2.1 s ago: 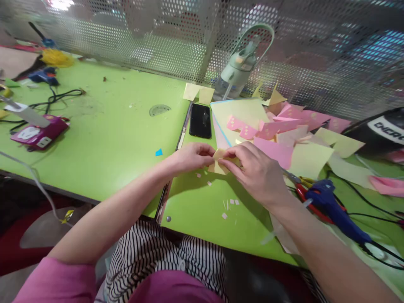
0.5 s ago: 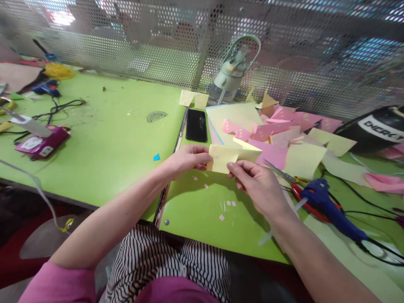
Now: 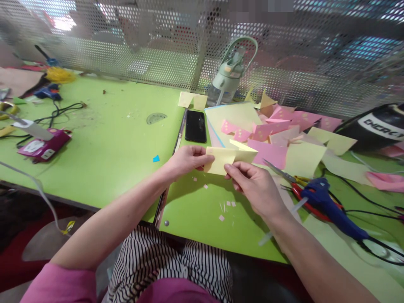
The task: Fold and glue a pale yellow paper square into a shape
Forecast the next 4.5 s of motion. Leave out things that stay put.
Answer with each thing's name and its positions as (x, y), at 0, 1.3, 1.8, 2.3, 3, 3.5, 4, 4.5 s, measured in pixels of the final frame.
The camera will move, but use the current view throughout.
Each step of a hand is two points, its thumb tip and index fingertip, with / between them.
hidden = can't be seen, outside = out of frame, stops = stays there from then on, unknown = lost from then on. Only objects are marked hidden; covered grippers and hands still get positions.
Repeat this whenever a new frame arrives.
blue hot glue gun: (323, 200) (323, 200) (323, 200) (321, 201) (281, 195) (263, 183) stops
left hand: (214, 157)/(211, 162) (213, 165)/(213, 168) (209, 162)/(211, 164) (209, 161)/(210, 162) (214, 162)/(217, 163) stops
right hand: (224, 165)/(226, 176) (231, 176)/(231, 183) (275, 205)/(274, 209) (321, 216)/(321, 201) (265, 203)/(255, 202) (250, 193)/(247, 194) (252, 192)/(252, 197) (250, 192)/(252, 197)

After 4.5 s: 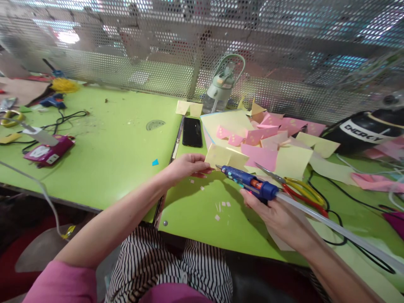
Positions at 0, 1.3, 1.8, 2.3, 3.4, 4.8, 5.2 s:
blue hot glue gun: (251, 183) (342, 215) (325, 210) stops
tiny pale paper square: (223, 204) (223, 204) (223, 204) (223, 204) (219, 168) hidden hidden
left hand: (210, 166)/(213, 167) (210, 166)/(212, 167) (207, 162)/(209, 163) (207, 162)/(210, 161) (212, 165)/(214, 165) (213, 164)/(214, 165) (218, 172)/(216, 162)
right hand: (242, 191)/(245, 197) (310, 217)/(335, 222) (327, 219)/(336, 208) (230, 201)/(230, 203) (222, 165)/(224, 168) (224, 167)/(222, 172) (218, 170)/(219, 174)

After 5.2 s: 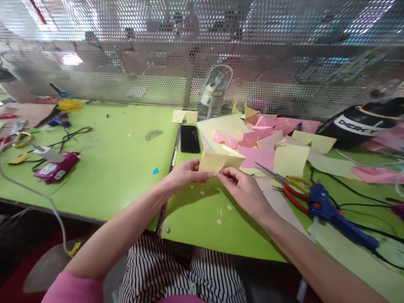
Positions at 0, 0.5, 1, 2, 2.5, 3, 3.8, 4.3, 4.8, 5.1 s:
left hand: (215, 176)/(213, 166) (210, 165)/(208, 166) (209, 160)/(206, 162) (208, 156)/(203, 161) (206, 159)/(204, 161) (215, 169)/(207, 158) (212, 166)/(207, 158) (200, 152)/(199, 151) (212, 173)/(210, 170) (211, 169)/(212, 168)
right hand: (214, 174)/(216, 178) (216, 174)/(217, 180) (212, 172)/(213, 176) (210, 170)/(213, 176) (209, 170)/(212, 176) (213, 169)/(217, 175) (213, 169)/(216, 176) (216, 170)/(218, 177) (219, 175)/(223, 181) (220, 169)/(221, 171)

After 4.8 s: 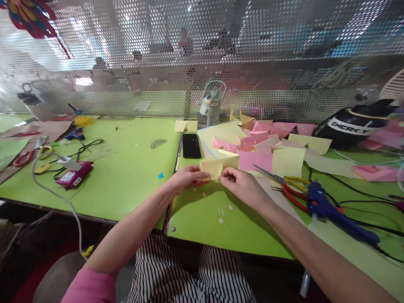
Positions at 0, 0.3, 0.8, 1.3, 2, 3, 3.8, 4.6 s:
folded pale yellow paper: (218, 166) (216, 160) (214, 156) (211, 149) (216, 149) (206, 167) stops
left hand: (212, 176)/(210, 173) (211, 172)/(211, 171) (208, 168)/(209, 168) (209, 162)/(208, 165) (209, 165)/(208, 164) (188, 161)/(191, 164) (182, 203)/(184, 204) (196, 198)/(198, 195)
right hand: (218, 177)/(222, 182) (219, 171)/(220, 173) (216, 176)/(207, 168) (209, 174)/(206, 161) (216, 165)/(217, 165) unknown

